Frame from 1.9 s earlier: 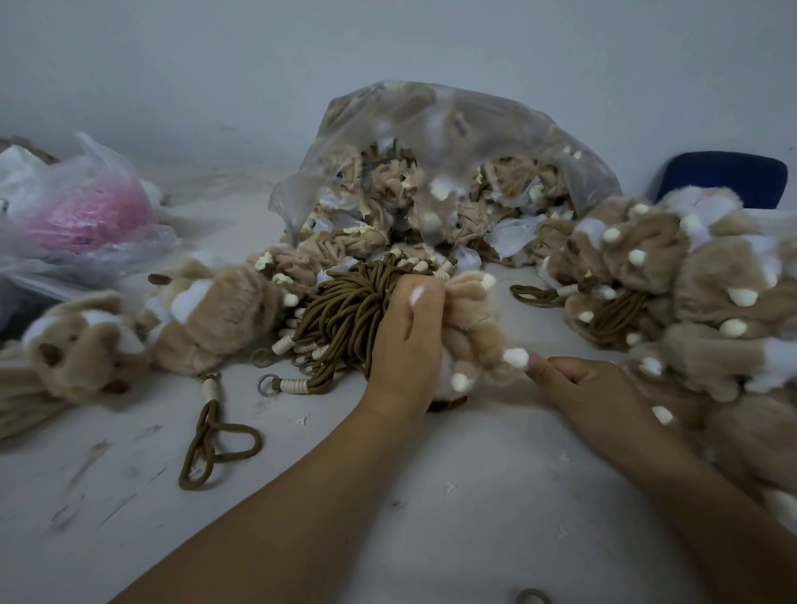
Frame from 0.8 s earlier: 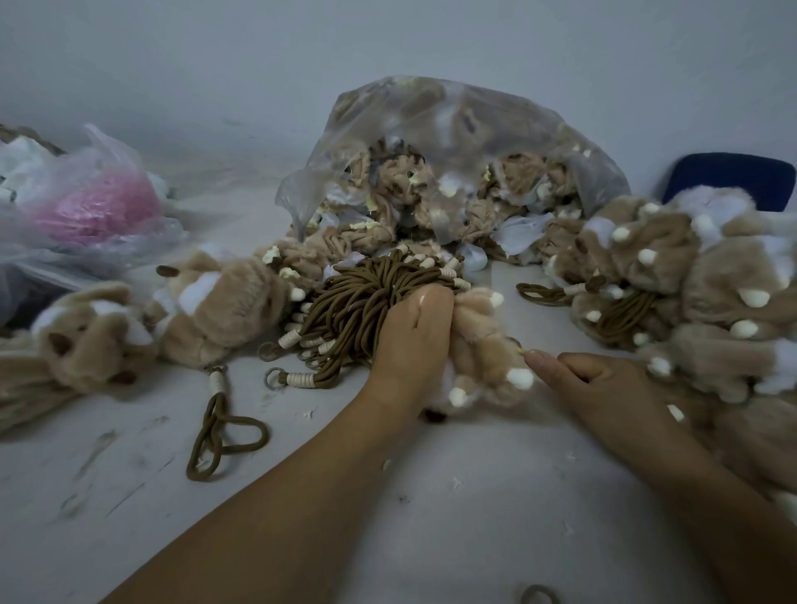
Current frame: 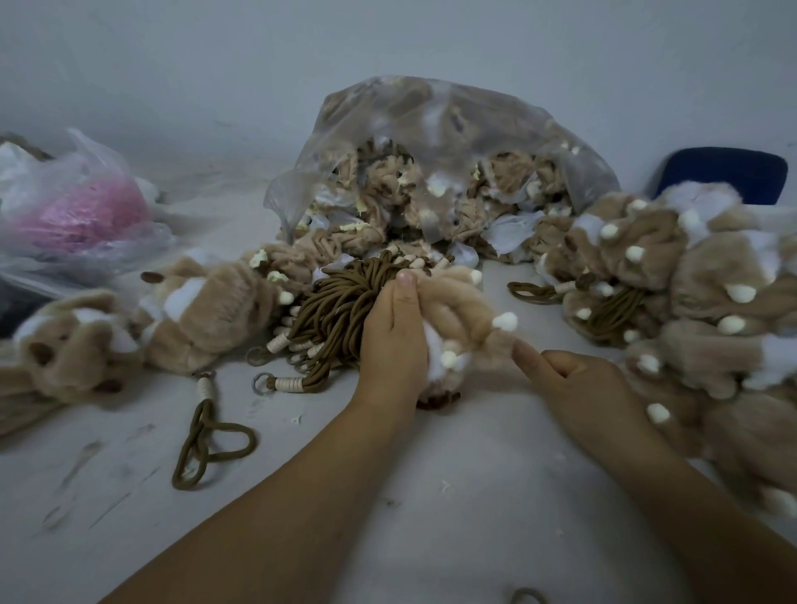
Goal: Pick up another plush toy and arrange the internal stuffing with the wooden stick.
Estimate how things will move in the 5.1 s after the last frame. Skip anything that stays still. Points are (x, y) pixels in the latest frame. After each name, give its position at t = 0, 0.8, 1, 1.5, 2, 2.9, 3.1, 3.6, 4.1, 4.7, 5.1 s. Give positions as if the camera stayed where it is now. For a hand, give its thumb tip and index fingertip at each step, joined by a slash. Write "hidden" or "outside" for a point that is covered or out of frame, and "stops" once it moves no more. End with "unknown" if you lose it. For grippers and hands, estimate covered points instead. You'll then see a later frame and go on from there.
tan and white plush toy: (455, 330) (458, 329) (454, 336) (455, 334) (511, 359) (487, 357) (470, 342) (488, 358) (457, 312) (541, 349) (509, 336)
thin wooden stick: hidden hidden hidden hidden hidden hidden hidden hidden (530, 321) (468, 299) hidden
left hand: (407, 271)/(437, 284) (411, 280)/(425, 308) (405, 268)/(443, 289) (423, 275)/(449, 286) (473, 277)/(515, 304) (447, 285)/(480, 320) (428, 268)/(471, 292) (464, 286)/(500, 311) (421, 274)/(443, 290) (498, 320)/(479, 293) (473, 305)/(479, 307)
right hand: (513, 349)/(564, 391) (503, 354)/(559, 397) (505, 353)/(551, 393) (509, 352)/(559, 391) (514, 352)/(503, 379) (507, 356)/(531, 396) (516, 355)/(560, 393) (518, 352)/(533, 385) (551, 331)/(555, 366) (566, 322)/(559, 323) (535, 340)/(535, 331)

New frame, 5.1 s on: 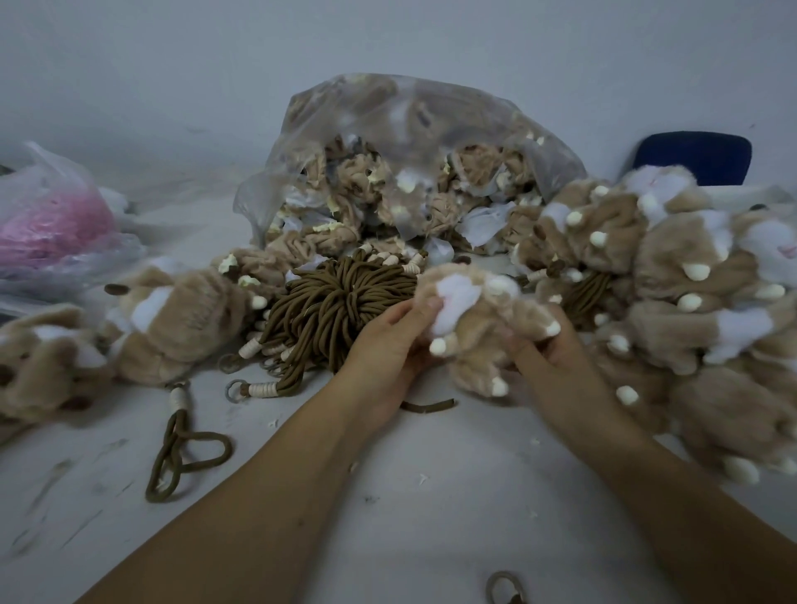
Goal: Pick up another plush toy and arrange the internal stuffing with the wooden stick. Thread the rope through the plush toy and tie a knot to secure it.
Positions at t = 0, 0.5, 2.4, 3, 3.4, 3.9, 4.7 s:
tan and white plush toy: (479, 326) (477, 347) (443, 414) (475, 384) (476, 379) (473, 386) (481, 378)
brown rope loop with metal ring: hidden hidden (332, 294) (507, 340) (516, 334) (504, 339) (513, 333)
left hand: (443, 298)/(451, 300) (469, 346)/(478, 322) (382, 359)/(400, 351) (464, 331)/(470, 334) (467, 330)/(482, 309) (460, 325)/(471, 339) (467, 321)/(461, 324)
right hand: (504, 328)/(504, 320) (490, 328)/(491, 305) (346, 268)/(337, 247) (480, 333)/(489, 336) (495, 337)/(487, 320) (480, 339)/(472, 309) (493, 324)/(486, 309)

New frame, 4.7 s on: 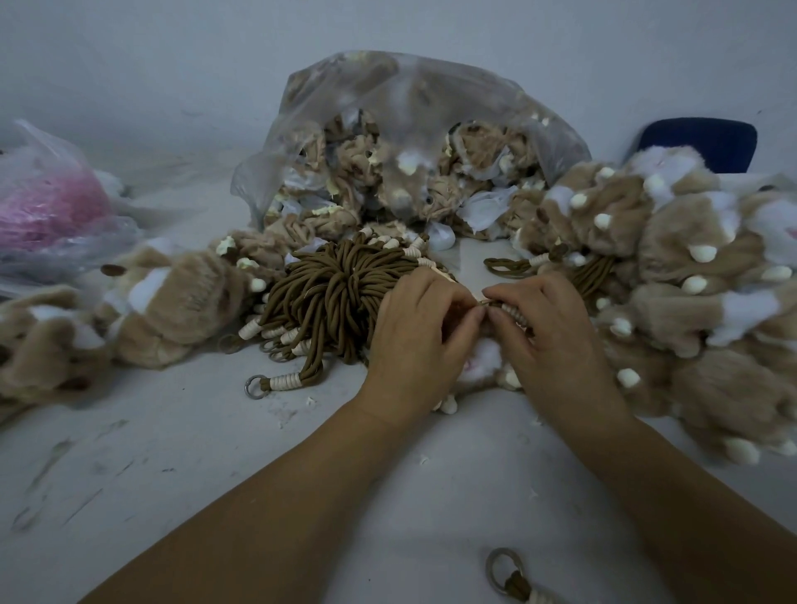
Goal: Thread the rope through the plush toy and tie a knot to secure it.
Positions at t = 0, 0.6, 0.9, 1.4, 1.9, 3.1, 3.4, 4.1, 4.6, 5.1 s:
tan and white plush toy: (483, 364) (467, 372) (463, 371) (463, 373) (469, 369) (478, 364) (480, 374) (487, 373) (467, 370) (466, 376)
brown rope loop with metal ring: (517, 318) (497, 323) (494, 327) (502, 326) (504, 329) (484, 312) (521, 383) (527, 394) (506, 324) (507, 332)
left hand: (470, 306)/(463, 308) (468, 307)/(476, 327) (470, 303)/(471, 317) (469, 303)/(468, 322) (462, 298)/(471, 315) (461, 300)/(467, 306) (471, 306)/(475, 312) (487, 316)/(483, 323) (476, 301)/(486, 310) (484, 305)/(474, 329)
right hand: (496, 308)/(489, 293) (472, 321)/(473, 294) (469, 325)/(466, 295) (474, 330)/(472, 303) (474, 323)/(468, 291) (490, 314)/(484, 338) (503, 301)/(475, 324) (505, 299)/(492, 333) (476, 319)/(477, 301) (484, 323)/(465, 301)

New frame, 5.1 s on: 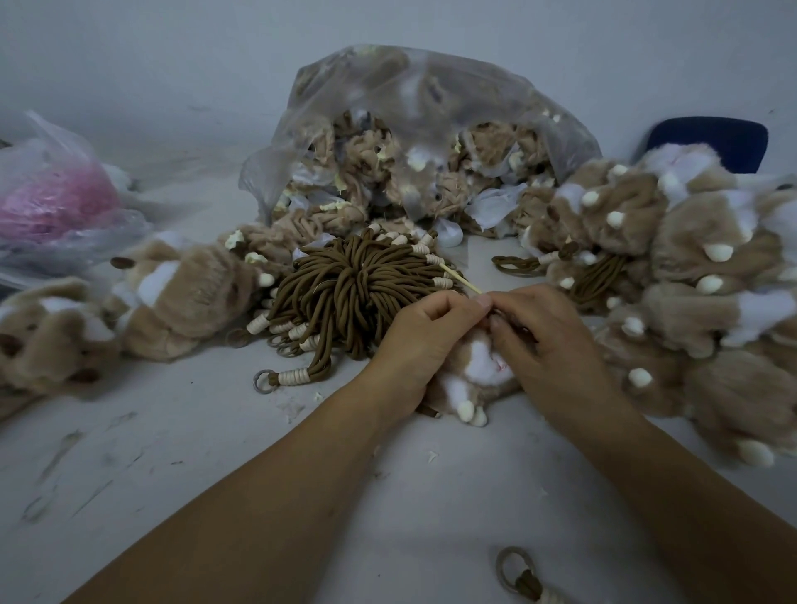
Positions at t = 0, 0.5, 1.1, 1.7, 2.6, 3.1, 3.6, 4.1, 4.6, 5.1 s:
tan and white plush toy: (476, 370) (476, 371) (475, 371) (476, 380) (478, 376) (476, 373) (478, 374) (498, 372) (486, 331) (486, 362)
brown rope loop with metal ring: (517, 328) (514, 322) (503, 314) (501, 319) (500, 315) (503, 316) (510, 316) (538, 307) (539, 364) (530, 382)
left hand: (494, 300)/(485, 324) (484, 306)/(480, 324) (482, 304)/(484, 317) (489, 310)/(486, 326) (472, 297)/(476, 320) (486, 300)/(490, 320) (478, 292)/(491, 313) (512, 369)/(488, 323) (469, 328)/(481, 301) (496, 321)/(495, 323)
right hand: (494, 318)/(475, 297) (490, 318)/(477, 298) (485, 323)/(489, 288) (482, 327)/(492, 318) (480, 325)/(469, 291) (478, 323)/(471, 291) (491, 321)/(481, 301) (518, 307)/(513, 292) (532, 297)/(526, 280) (507, 313)/(503, 301)

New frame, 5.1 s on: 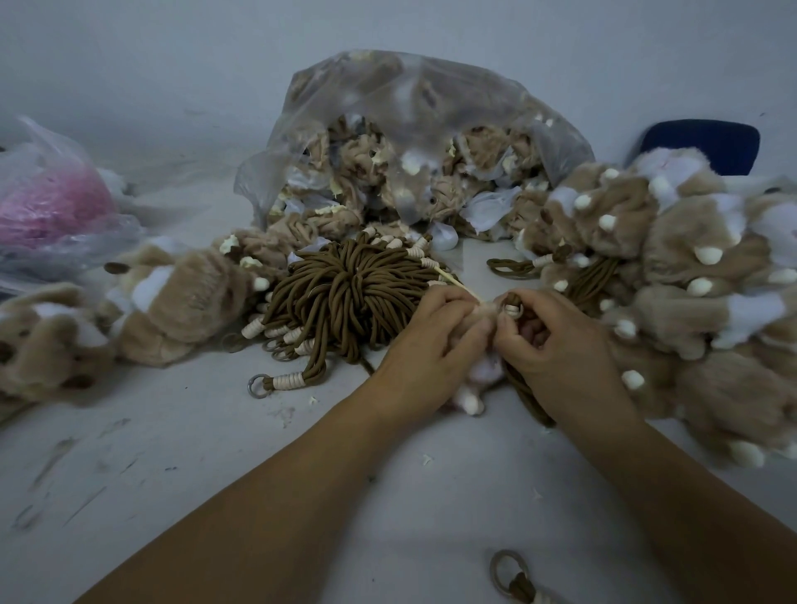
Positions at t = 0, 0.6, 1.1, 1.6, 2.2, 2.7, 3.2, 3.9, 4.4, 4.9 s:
tan and white plush toy: (479, 364) (477, 373) (476, 376) (475, 378) (473, 378) (473, 378) (473, 378) (458, 370) (472, 329) (455, 341)
brown rope loop with metal ring: (523, 384) (520, 383) (517, 382) (512, 378) (507, 378) (505, 378) (503, 381) (476, 404) (556, 325) (506, 310)
left hand: (488, 323)/(488, 325) (476, 319)/(469, 321) (469, 323)/(465, 322) (470, 314)/(478, 307) (471, 313)/(475, 307) (471, 313)/(475, 307) (476, 313)/(477, 307) (457, 302)/(463, 294) (477, 335)/(470, 283) (427, 273)/(449, 274)
right hand: (500, 315)/(496, 303) (501, 310)/(495, 304) (499, 311)/(502, 310) (495, 312)/(498, 313) (494, 313)/(496, 316) (495, 314)/(502, 321) (491, 318)/(498, 325) (465, 335)/(479, 340) (546, 279)/(534, 307) (478, 325)/(491, 335)

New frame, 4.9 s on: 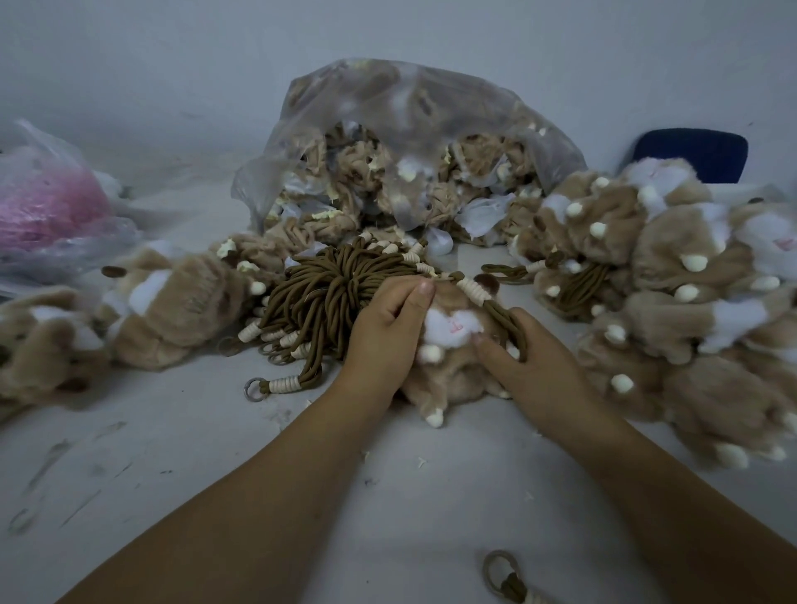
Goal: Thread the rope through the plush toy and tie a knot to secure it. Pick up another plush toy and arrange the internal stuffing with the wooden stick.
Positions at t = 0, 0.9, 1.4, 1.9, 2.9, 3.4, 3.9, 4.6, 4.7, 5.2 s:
tan and white plush toy: (451, 349) (466, 311) (567, 247) (666, 184) stops
thin wooden stick: (462, 299) (462, 299) (462, 299) (462, 299) (484, 284) (480, 295) (495, 315) (514, 341) stops
brown rope loop with metal ring: (501, 318) (490, 261) hidden hidden hidden hidden hidden hidden hidden hidden
tan and white plush toy: hidden hidden hidden hidden hidden (420, 204) (468, 330) (440, 354) (447, 353) (460, 360)
left hand: (422, 281)/(444, 282) (421, 280)/(416, 279) unknown
right hand: (473, 333)/(486, 343) (546, 299)/(519, 313) unknown

